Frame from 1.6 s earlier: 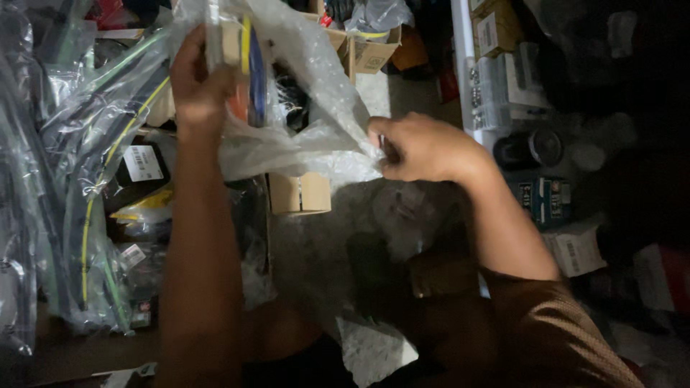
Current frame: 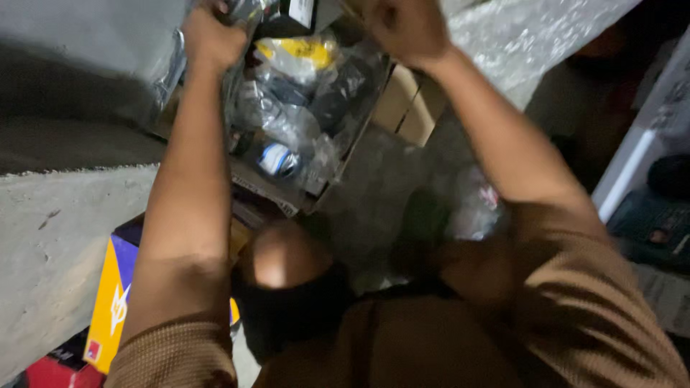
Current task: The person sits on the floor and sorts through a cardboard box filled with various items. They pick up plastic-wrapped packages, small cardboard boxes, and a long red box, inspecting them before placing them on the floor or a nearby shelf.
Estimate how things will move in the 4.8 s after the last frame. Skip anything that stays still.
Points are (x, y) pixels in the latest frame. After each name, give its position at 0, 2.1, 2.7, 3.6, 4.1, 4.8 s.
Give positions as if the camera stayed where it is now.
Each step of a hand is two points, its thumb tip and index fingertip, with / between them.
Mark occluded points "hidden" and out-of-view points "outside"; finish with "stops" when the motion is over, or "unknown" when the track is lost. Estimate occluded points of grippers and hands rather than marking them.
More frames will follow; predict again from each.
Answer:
bagged black ribbed rubber part with red label: hidden hidden (197, 38) (128, 54) (140, 54) outside
long clear bag of dark parts with red label: hidden hidden (312, 49) (261, 129) (269, 160) outside
right hand: (368, 18)/(372, 9) (313, 130)/(290, 114) (325, 67)/(305, 32) (240, 110)/(231, 75) (275, 170)/(257, 139) outside

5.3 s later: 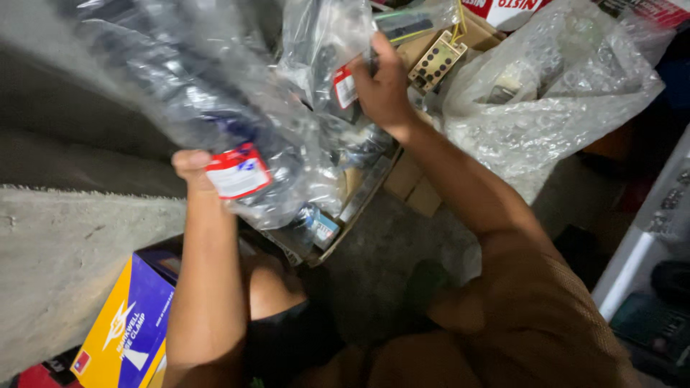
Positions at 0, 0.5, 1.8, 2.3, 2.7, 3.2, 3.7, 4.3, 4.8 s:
bagged black ribbed rubber part with red label: (199, 102) (227, 99) (255, 142) (238, 131) (228, 123) (230, 141) hidden hidden hidden
long clear bag of dark parts with red label: (329, 54) (293, 81) (287, 145) hidden hidden hidden hidden hidden hidden
bagged black gasket with red Honda label: hidden hidden hidden hidden hidden (306, 121) (275, 113) (248, 99) (231, 92)
bagged black gasket with white label: hidden hidden hidden hidden hidden hidden hidden (362, 141) (313, 107)
left hand: (202, 161)/(219, 118) (231, 151)/(246, 107) (215, 119)/(218, 123) unknown
right hand: (353, 60)/(347, 40) (335, 81)/(334, 59) unknown

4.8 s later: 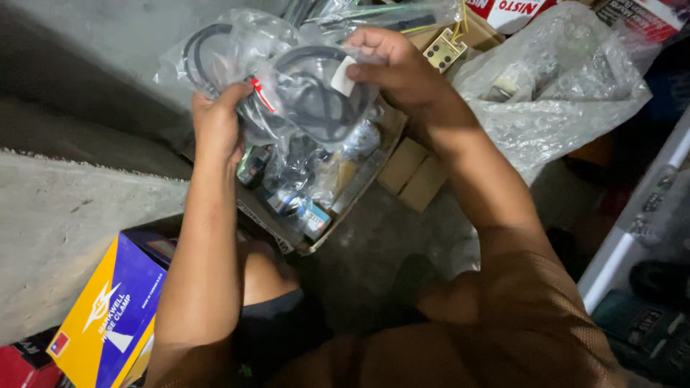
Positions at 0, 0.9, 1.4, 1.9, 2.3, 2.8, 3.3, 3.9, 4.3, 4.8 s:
bagged black gasket with red Honda label: (232, 70) (187, 83) (190, 75) (169, 86) (172, 85) (164, 82) (162, 79) (159, 79) (155, 82) (147, 77)
bagged black gasket with white label: (318, 92) (249, 90) (254, 78) (246, 93) (237, 90) (229, 83) (225, 77) (223, 71) (219, 72) (209, 66)
clear packet with yellow label: (338, 122) (342, 124) (331, 124) (331, 124) (331, 124) (331, 124) (324, 117) (329, 123) stops
left hand: (246, 87)/(240, 63) (232, 72)/(202, 59) (238, 71)/(216, 53) (229, 78)/(202, 63) (228, 76)/(201, 59) (221, 76)/(196, 59) (218, 70)/(194, 52) (218, 70)/(189, 53) (215, 69)/(184, 54) (202, 65)/(177, 52)
right hand: (349, 74)/(345, 61) (340, 109)/(341, 110) (266, 156)/(269, 128) (341, 166)/(343, 162) (355, 173)/(355, 164) (340, 160)/(343, 146) (326, 112)/(328, 105) (344, 148)/(341, 122) (347, 135)/(334, 119) (348, 106)/(376, 92)

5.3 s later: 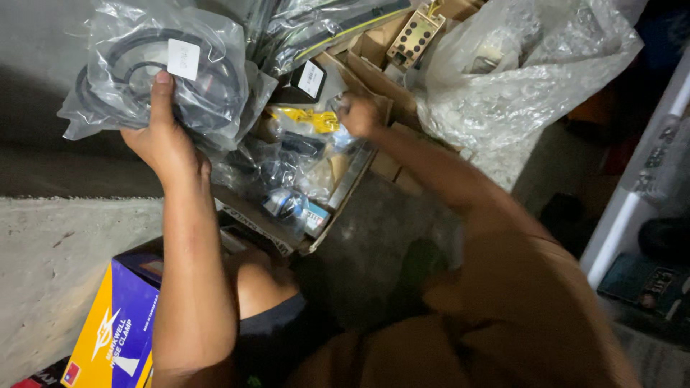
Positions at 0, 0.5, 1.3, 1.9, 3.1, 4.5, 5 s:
bagged black gasket with red Honda label: (108, 102) (125, 88) (159, 74) (64, 119) (68, 122) (74, 114) (72, 116)
bagged black gasket with white label: (170, 78) (188, 73) (199, 83) hidden hidden hidden hidden
bagged thin gasket with red Honda barcode label: (337, 97) (328, 75) (236, 55) (146, 67) (146, 64) (161, 67) (167, 70)
long black box with white barcode label: (305, 82) (305, 82) (303, 80) (303, 79) (308, 40) hidden outside
left hand: (164, 78)/(139, 66) (178, 73)/(149, 62) (180, 84)/(192, 71) (104, 88)/(87, 76) (106, 83)/(94, 70) (115, 82)/(104, 65) (117, 81)/(114, 64)
right hand: (335, 95)/(343, 91) (372, 13)/(350, 16) (262, 125)/(264, 119) (303, 89)/(305, 60) (390, 2)/outside unknown

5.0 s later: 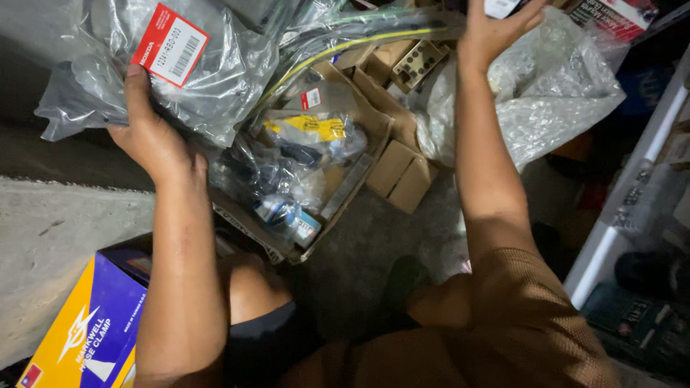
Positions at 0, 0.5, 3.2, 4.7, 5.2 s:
bagged black gasket with red Honda label: (78, 99) (81, 98) (221, 85) hidden hidden
bagged thin gasket with red Honda barcode label: (183, 65) (188, 63) (288, 91) (280, 67) (283, 85)
long black box with white barcode label: (496, 6) (484, 6) outside (468, 8) (468, 8)
long red and black KYB box: hidden hidden hidden (333, 100) (320, 86)
left hand: (131, 70)/(128, 52) (137, 70)/(127, 52) (249, 79)/(258, 82) (287, 61)/(258, 52) unknown
right hand: outside (467, 2)/outside outside (328, 111)/(341, 92) unknown

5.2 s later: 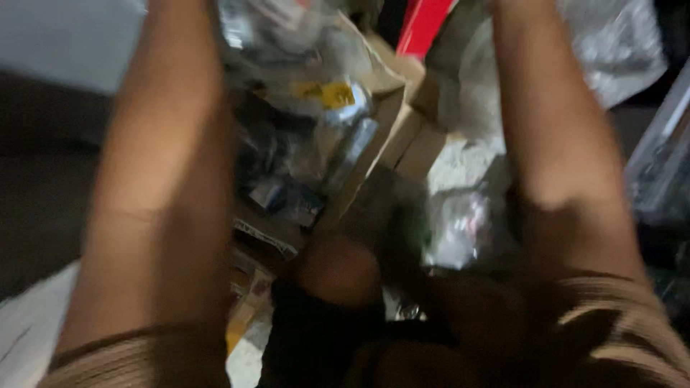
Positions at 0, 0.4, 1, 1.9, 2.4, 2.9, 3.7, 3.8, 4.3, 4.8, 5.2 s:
bagged thin gasket with red Honda barcode label: (264, 20) (265, 36) (260, 34) (250, 31) (250, 31) (250, 31) hidden hidden hidden hidden hidden
long red and black KYB box: (325, 30) (316, 14) outside (40, 65) (10, 21) outside (234, 6) (229, 13) (171, 133) (182, 138) (229, 119)
clear plastic bag with red print: hidden hidden hidden hidden hidden outside outside outside (385, 18) (336, 45) (314, 79)

